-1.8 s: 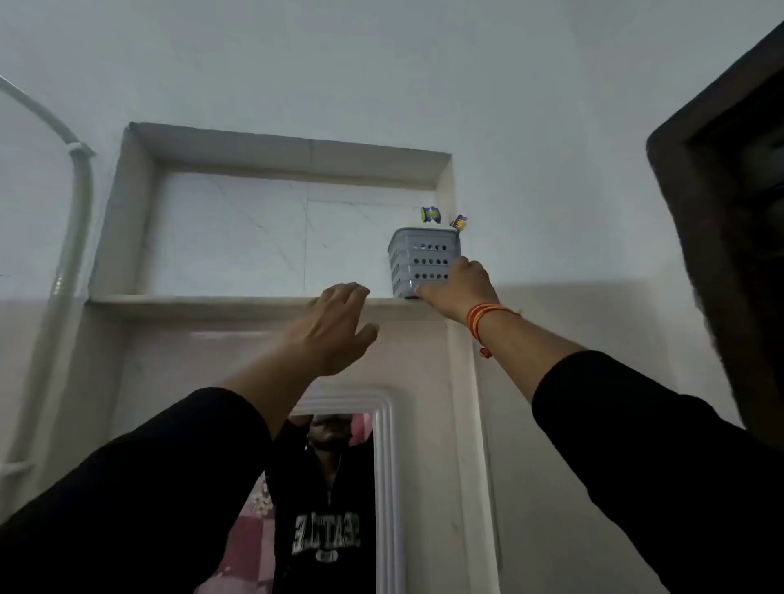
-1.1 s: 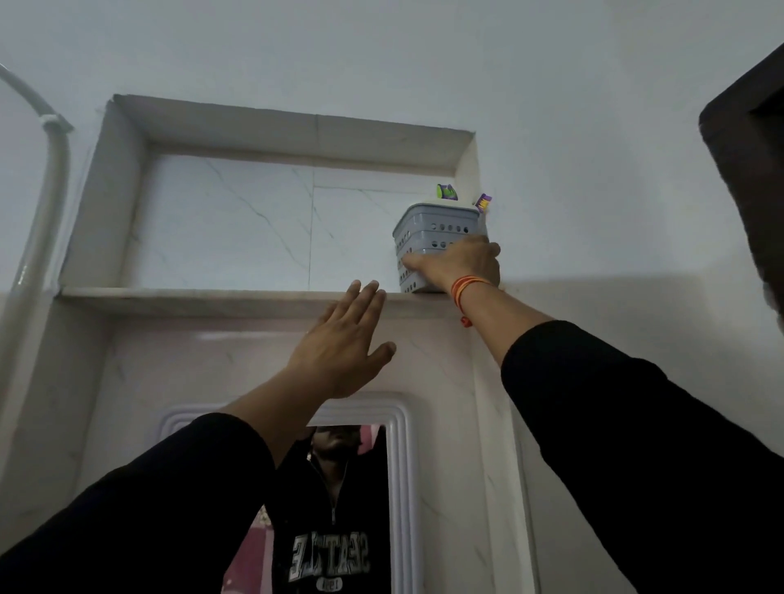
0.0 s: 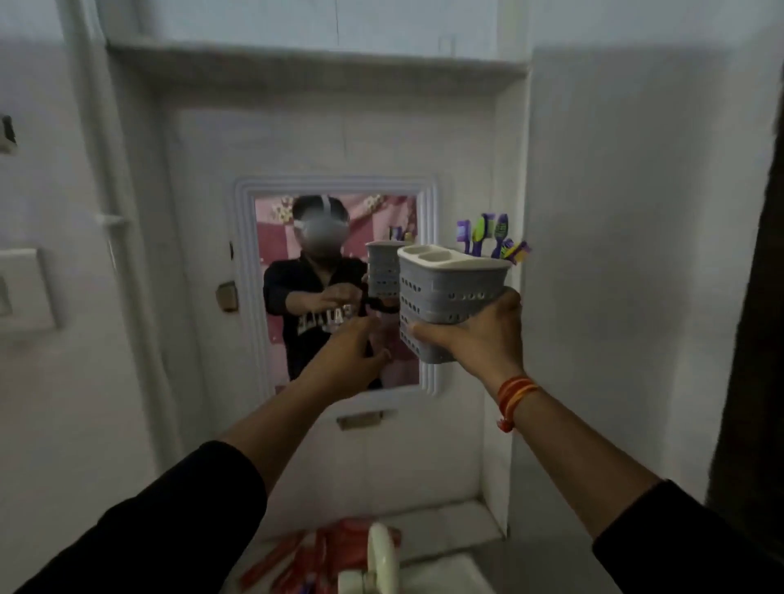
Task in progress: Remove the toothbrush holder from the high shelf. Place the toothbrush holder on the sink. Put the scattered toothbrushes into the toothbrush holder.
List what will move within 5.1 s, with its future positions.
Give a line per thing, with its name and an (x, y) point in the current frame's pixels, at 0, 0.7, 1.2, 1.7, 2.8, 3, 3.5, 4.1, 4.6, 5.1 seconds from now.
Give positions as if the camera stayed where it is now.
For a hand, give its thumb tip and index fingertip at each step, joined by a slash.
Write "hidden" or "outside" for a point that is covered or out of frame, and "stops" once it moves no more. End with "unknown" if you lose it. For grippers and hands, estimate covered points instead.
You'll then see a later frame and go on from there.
gray toothbrush holder: (451, 300) (445, 508) (433, 551) (431, 555) (435, 572) stops
small red tube: hidden (389, 529) (383, 535) (391, 538) (434, 532) (439, 532) (439, 532) (439, 532) hidden hidden
small red tube: hidden hidden hidden hidden hidden (369, 532) (377, 541) (402, 503) (440, 515) (442, 534)
left hand: (385, 353)/(383, 335) (371, 516)/(375, 511) (378, 543)/(377, 531) (381, 540)/(381, 535) (433, 517)/(437, 513) (413, 512)/(422, 508) (382, 547)/(373, 532) (398, 510)/(398, 500) (444, 514)/(443, 497) (404, 510)/(410, 504)
right hand: (403, 326)/(472, 289) (417, 559)/(471, 512) outside/(457, 556) outside/(440, 577) outside/(444, 582) outside/(447, 586) outside/(452, 587) outside/(447, 585) outside/(451, 589) outside/(449, 582)

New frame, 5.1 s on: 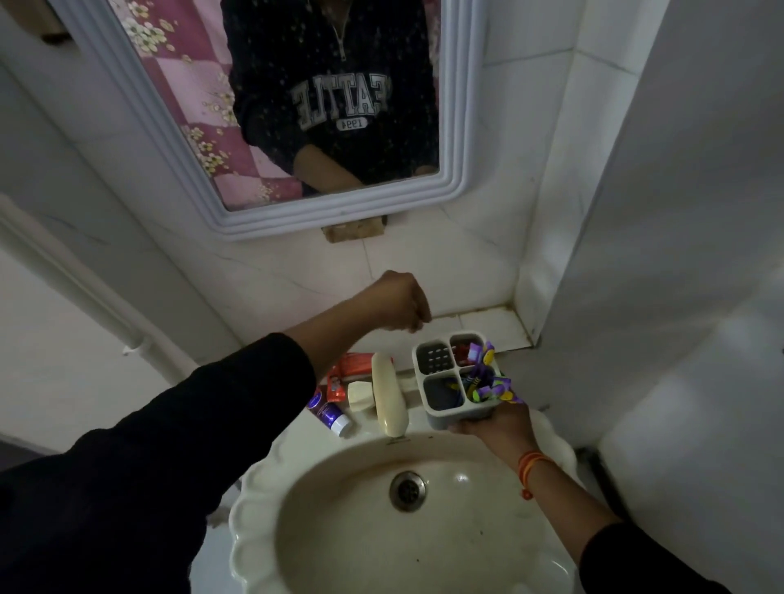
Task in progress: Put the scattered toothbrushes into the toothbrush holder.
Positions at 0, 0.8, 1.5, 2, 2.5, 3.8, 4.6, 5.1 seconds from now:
small red tube: (355, 364) (394, 329) (414, 336) (435, 361) stops
small red tube: (336, 387) (336, 387) (336, 387) (347, 374) (355, 366) (420, 362) hidden hidden
red and purple Colgate toothpaste: (326, 410) (326, 410) (326, 410) (326, 410) (326, 410) (326, 410) (326, 414) (328, 373)
left hand: (417, 329)/(425, 321) (397, 345)/(402, 322) (414, 338)/(424, 315) (459, 352)/(435, 350) (373, 341)/(359, 348) (424, 345)/(417, 336) (335, 395)/(317, 393) (351, 384)/(332, 375)
right hand: (449, 433)/(467, 388) (447, 424)/(461, 402) (452, 424)/(464, 409) (449, 426)/(465, 411) (449, 424)/(467, 419) (467, 421)/(469, 400) (446, 429)/(463, 395) (450, 432)/(462, 396)

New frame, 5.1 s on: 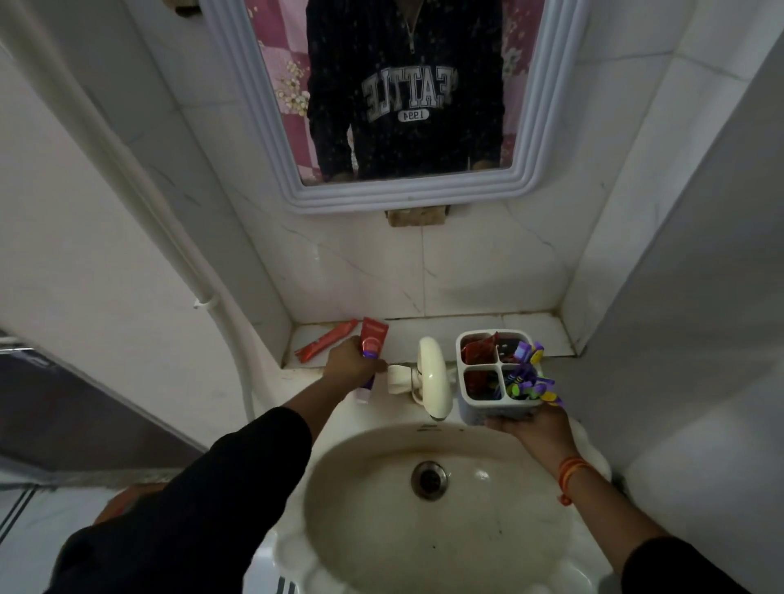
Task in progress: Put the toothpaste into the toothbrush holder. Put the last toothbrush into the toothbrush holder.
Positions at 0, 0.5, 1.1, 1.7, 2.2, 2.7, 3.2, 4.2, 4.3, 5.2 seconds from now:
gray toothbrush holder: (496, 374) (495, 374) (497, 384) (494, 375) (496, 376) (496, 375) (496, 376) (494, 381) (494, 381) (541, 311)
red and purple Colgate toothpaste: (370, 353) (437, 275) (496, 356) (479, 386) stops
flat red tube: (326, 340) (326, 340) (326, 340) (334, 333) (339, 329) (368, 333) (477, 330) (488, 362) (493, 353) (526, 285)
left hand: (390, 366)/(372, 355) (444, 274)/(434, 258) (498, 354)/(496, 335) (451, 332)/(452, 326) (335, 356)/(342, 322) (381, 336)/(363, 329) (466, 300)/(476, 285) (484, 358)/(496, 354) (486, 347)/(492, 343) (533, 265)/(531, 286)
right hand: (484, 426)/(500, 393) (488, 424)/(502, 395) (484, 424)/(501, 392) (486, 421)/(501, 386) (490, 430)/(500, 396) (493, 428)/(502, 396) (487, 425)/(501, 396) (488, 425)/(503, 393) (490, 425)/(503, 391) (537, 353)/(557, 324)

